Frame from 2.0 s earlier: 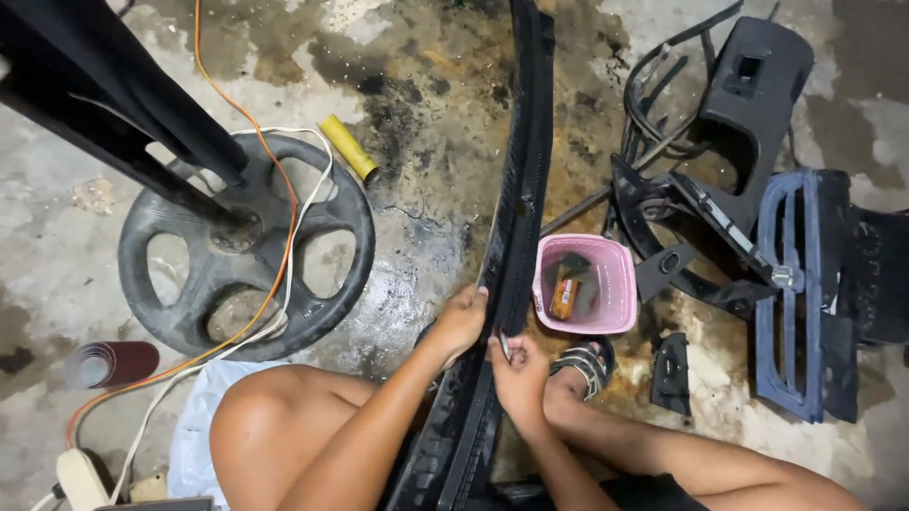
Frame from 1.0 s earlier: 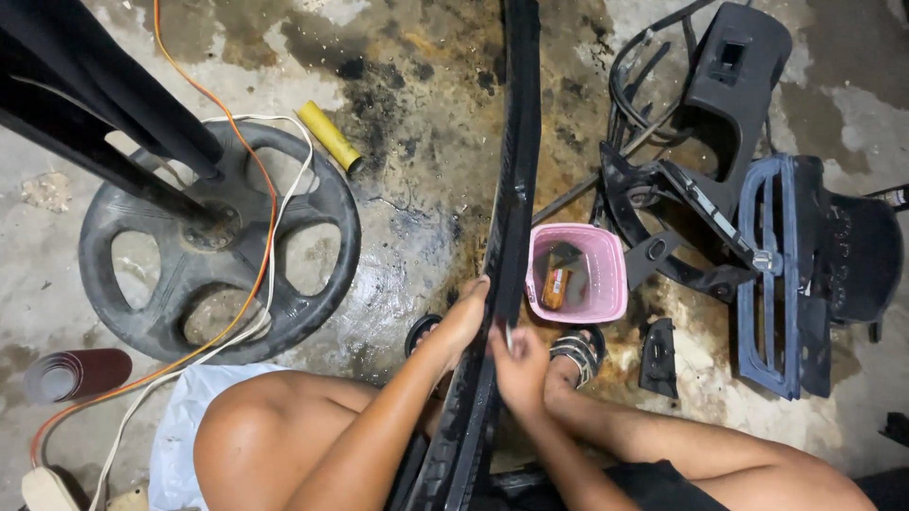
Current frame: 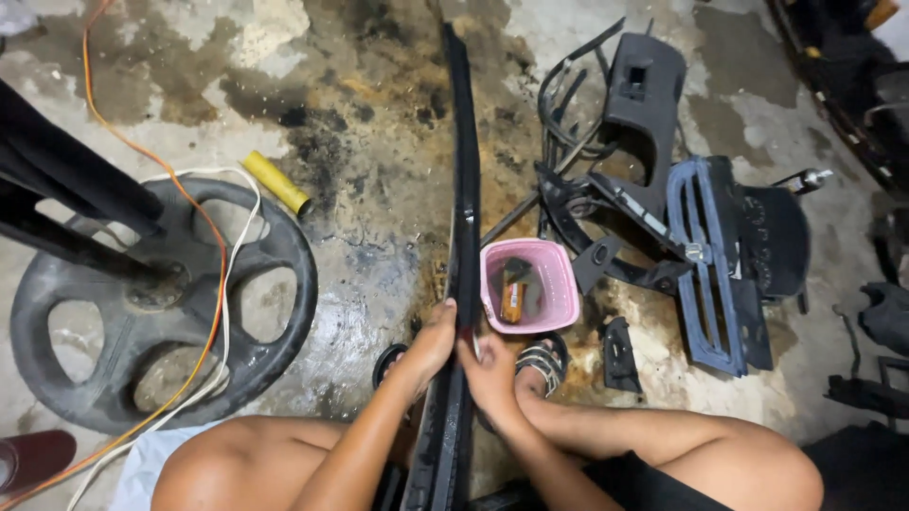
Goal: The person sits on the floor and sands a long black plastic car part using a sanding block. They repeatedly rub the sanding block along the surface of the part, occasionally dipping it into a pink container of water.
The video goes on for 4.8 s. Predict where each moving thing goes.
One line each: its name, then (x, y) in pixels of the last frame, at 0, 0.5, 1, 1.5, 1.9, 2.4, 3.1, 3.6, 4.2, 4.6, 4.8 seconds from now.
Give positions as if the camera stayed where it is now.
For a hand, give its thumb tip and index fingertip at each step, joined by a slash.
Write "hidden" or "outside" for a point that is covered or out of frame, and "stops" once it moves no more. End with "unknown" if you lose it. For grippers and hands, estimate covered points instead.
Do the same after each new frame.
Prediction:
long black plastic car panel: (466, 258) (482, 276) (475, 270) (468, 245) (470, 251) (468, 257) (461, 245) (464, 251) stops
folded reddish-brown sandpaper piece: (472, 343) (554, 337) (519, 303) (499, 291) (504, 273) (481, 321) (475, 248) (476, 275) (475, 288) (476, 262) (473, 303)
left hand: (452, 297)/(449, 302) (467, 327)/(458, 313) (460, 320)/(449, 307) (449, 311)/(457, 295) (458, 299)/(456, 295) (460, 312)/(464, 302) (459, 333)/(453, 296) (449, 348)/(457, 301) (451, 349)/(458, 297) (450, 337)/(448, 302) (449, 337)/(447, 302)
right hand: (457, 342)/(470, 354) (544, 343)/(545, 337) (512, 309)/(517, 297) (501, 293)/(498, 284) (499, 277)/(496, 269) (461, 324)/(476, 321) (465, 243)/(485, 242) (463, 266)/(476, 270) (466, 281)/(483, 276) (461, 257)/(481, 257) (456, 297)/(476, 295)

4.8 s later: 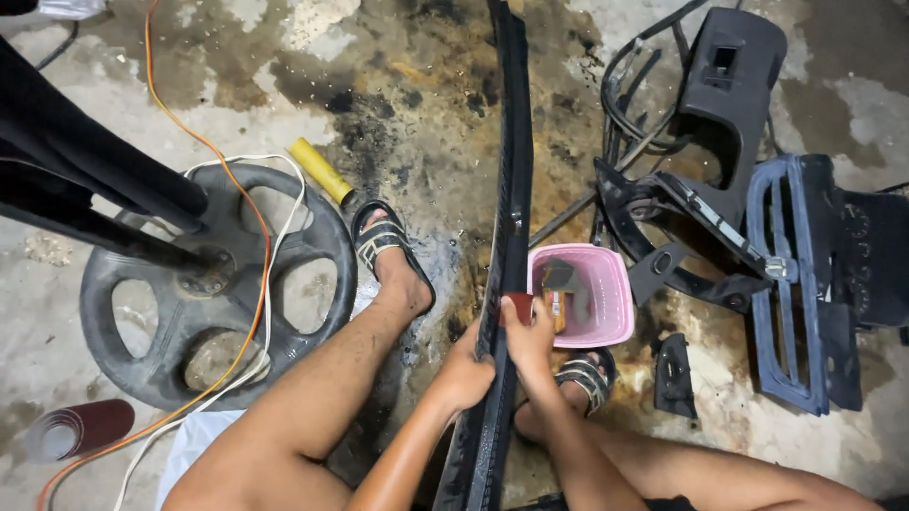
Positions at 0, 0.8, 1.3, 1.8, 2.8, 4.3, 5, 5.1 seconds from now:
long black plastic car panel: (510, 264) (508, 267) (514, 251) (502, 246) (520, 259) (510, 266) stops
folded reddish-brown sandpaper piece: (518, 308) (509, 350) (518, 329) (521, 229) (526, 296) (552, 358) (539, 358) (543, 362)
left hand: (492, 353)/(492, 311) (488, 348)/(497, 318) (492, 337)/(506, 322) (486, 329)/(498, 317) (525, 322)/(517, 316) (541, 359)/(542, 337) (535, 347)/(537, 322) (541, 355)/(548, 334)
right hand: (501, 301)/(523, 298) (498, 344)/(502, 355) (507, 322)/(516, 340) (511, 223)/(516, 234) (518, 280)/(524, 297) (538, 372)/(555, 344) (562, 363)/(555, 341) (563, 354)/(557, 337)

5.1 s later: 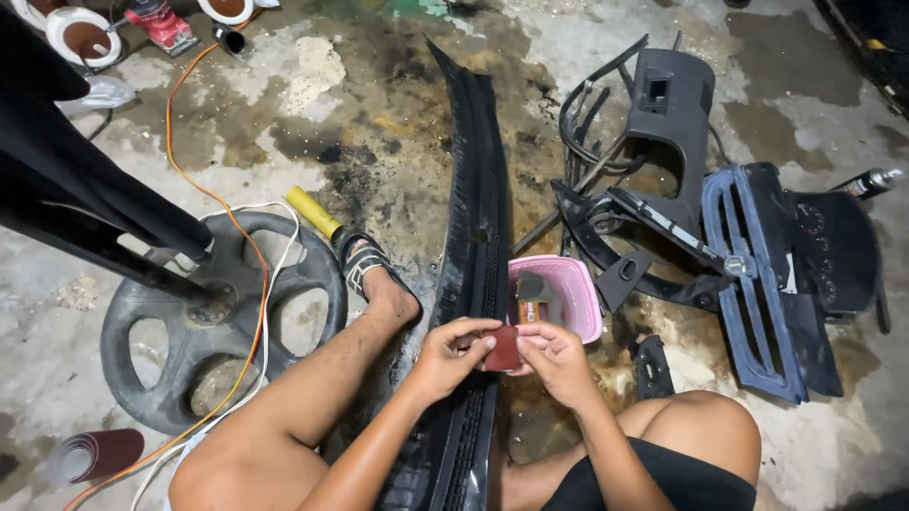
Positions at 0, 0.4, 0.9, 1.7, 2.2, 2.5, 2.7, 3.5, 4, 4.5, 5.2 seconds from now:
folded reddish-brown sandpaper piece: (498, 348) (505, 359) (504, 367) (503, 359) (501, 355) (499, 356) (504, 354) (508, 341) (511, 348) (488, 353) (478, 347)
left hand: (494, 339)/(499, 320) (498, 356)/(503, 332) (496, 368)/(500, 345) (496, 342)/(498, 345) (489, 335)/(491, 320) (492, 337)/(496, 321) (499, 343)/(506, 342) (507, 354)/(514, 331) (508, 363)/(510, 366) (451, 301)/(426, 288) (465, 314)/(464, 292)
right hand: (517, 340)/(512, 327) (519, 340)/(510, 336) (510, 347)/(504, 341) (506, 361)/(503, 359) (510, 356)/(509, 344) (508, 354)/(512, 361) (513, 353)/(516, 359) (521, 351)/(524, 357) (517, 362)/(515, 329) (507, 365)/(487, 353) (491, 367)/(466, 363)

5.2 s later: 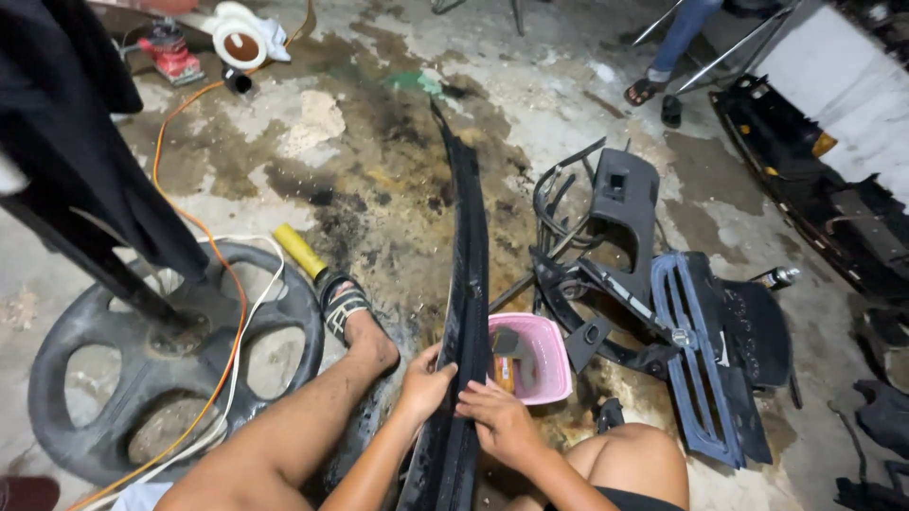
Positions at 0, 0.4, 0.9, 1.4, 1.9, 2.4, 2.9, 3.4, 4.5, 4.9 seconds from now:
long black plastic car panel: (467, 315) (467, 313) (465, 320) (465, 325) (461, 321) (461, 328) (464, 335) stops
folded reddish-brown sandpaper piece: (469, 396) (456, 437) (460, 404) (464, 392) (469, 327) (461, 430) (469, 382) (461, 453) outside outside
right hand: (480, 417)/(456, 412) (460, 463)/(451, 463) (470, 421)/(456, 414) (469, 415)/(452, 401) (481, 341)/(465, 335) (472, 464)/(446, 443) (471, 410)/(454, 394) (469, 481)/(451, 461) outside outside

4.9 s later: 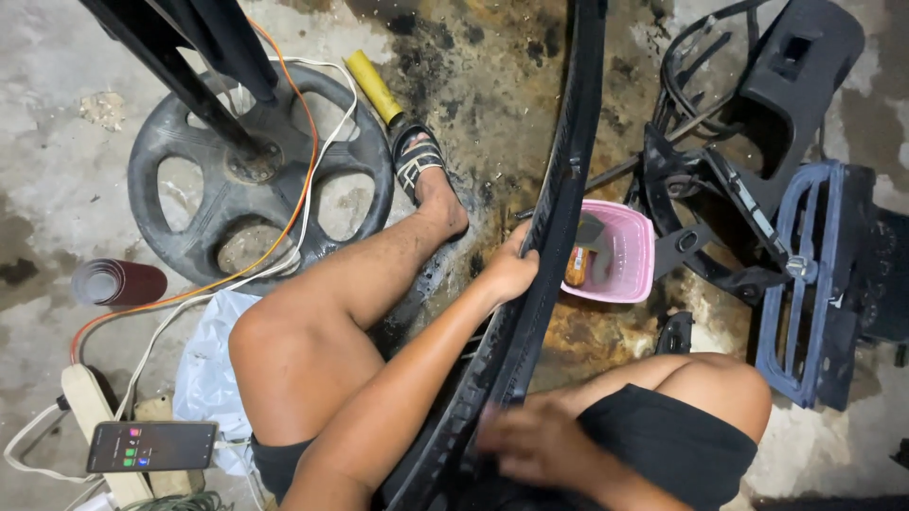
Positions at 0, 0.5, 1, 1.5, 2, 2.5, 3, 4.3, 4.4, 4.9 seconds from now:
long black plastic car panel: (560, 213) (557, 215) (558, 212) (567, 205) (578, 194) (574, 194) (574, 187) (570, 201) (566, 199) (563, 196)
folded reddish-brown sandpaper piece: (490, 417) (498, 387) (527, 338) (593, 243) (607, 253) (578, 261) (591, 244) (538, 318) (556, 269) (549, 268)
left hand: (532, 250)/(536, 218) (534, 249)/(538, 215) (533, 248)/(539, 214) (545, 242)/(544, 213) (546, 244)/(543, 214) (544, 241)/(541, 212) (550, 238)/(546, 211) (550, 234)/(552, 218) (549, 235)/(552, 217) (540, 231)/(545, 218)
right hand: (497, 464)/(480, 445) (509, 420)/(488, 407) (537, 363)/(514, 351) (599, 241)/(594, 224) (614, 248)/(611, 248) (583, 258)/(586, 250) (598, 244)/(601, 238) (540, 344)/(526, 335) (552, 288)/(543, 274) (540, 290)/(537, 287)

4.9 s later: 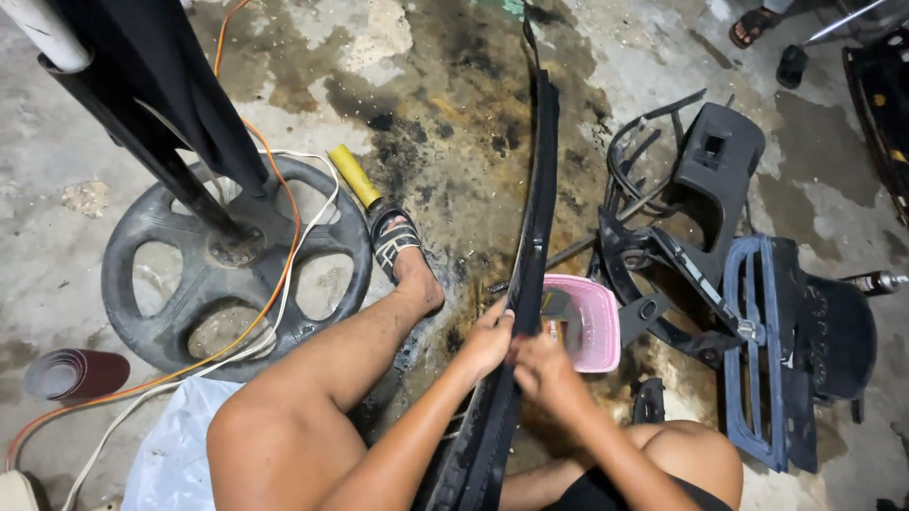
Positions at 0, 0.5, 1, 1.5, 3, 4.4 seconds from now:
folded reddish-brown sandpaper piece: (520, 345) (510, 378) (510, 398) (549, 348) (561, 321) (531, 287)
left hand: (510, 310)/(514, 297) (437, 345)/(409, 354) (497, 317)/(487, 317) (501, 320)/(497, 311) (511, 306)/(501, 323) (507, 326)/(518, 323)
right hand: (513, 366)/(510, 364) (507, 401)/(498, 394) (518, 417)/(496, 406) (557, 342)/(550, 333) (565, 316)/(567, 306) (529, 281)/(540, 294)

